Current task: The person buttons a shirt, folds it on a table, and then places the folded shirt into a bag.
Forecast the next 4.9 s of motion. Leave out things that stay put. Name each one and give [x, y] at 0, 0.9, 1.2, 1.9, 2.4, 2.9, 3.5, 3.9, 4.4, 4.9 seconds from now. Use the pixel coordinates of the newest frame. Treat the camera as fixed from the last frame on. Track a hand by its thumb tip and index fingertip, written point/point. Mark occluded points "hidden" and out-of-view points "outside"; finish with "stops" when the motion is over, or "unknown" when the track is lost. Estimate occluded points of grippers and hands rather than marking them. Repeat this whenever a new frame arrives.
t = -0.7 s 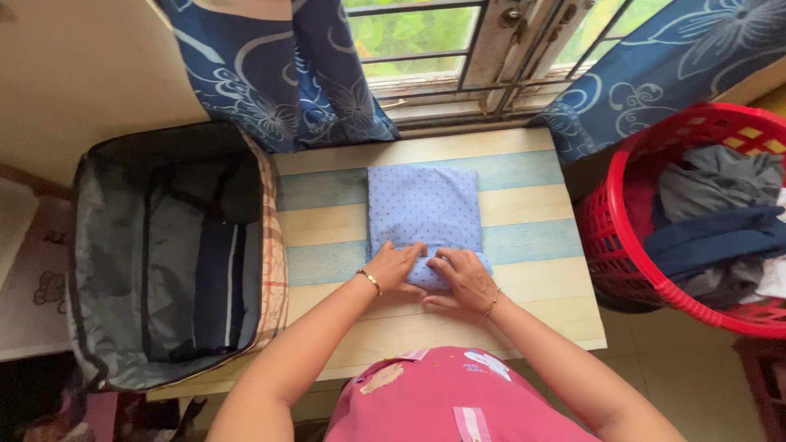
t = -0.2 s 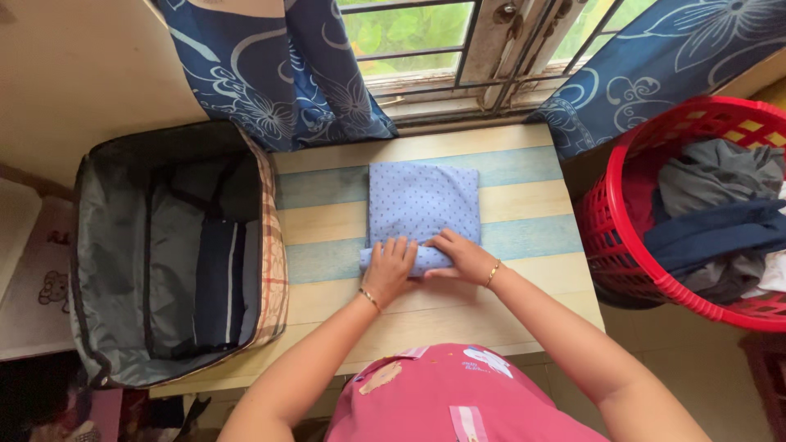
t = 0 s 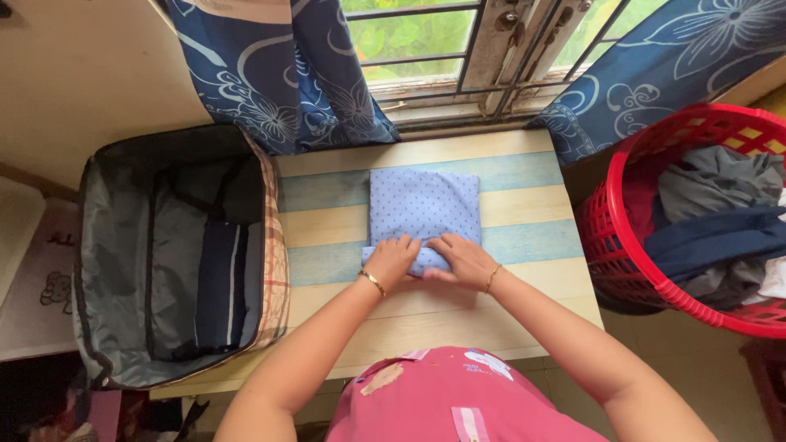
light blue dotted shirt: [424, 223] [420, 232] [424, 235] [416, 228] [419, 224] [419, 224] [416, 213] [424, 212] [426, 228] [232, 198]
left hand: [418, 279]/[412, 246] [435, 297]/[432, 231] [422, 278]/[428, 248] [419, 276]/[422, 234] [422, 272]/[420, 228] [418, 270]/[409, 221] [430, 241]/[410, 197] [428, 241]/[413, 195] [426, 256]/[410, 216] [273, 221]/[213, 205]
right hand: [426, 281]/[427, 243] [427, 272]/[429, 243] [427, 229]/[426, 225] [386, 211]/[369, 189] [431, 259]/[429, 228] [430, 262]/[434, 223] [425, 235]/[425, 197] [423, 225]/[435, 194] [430, 247]/[441, 222] [250, 181]/[236, 131]

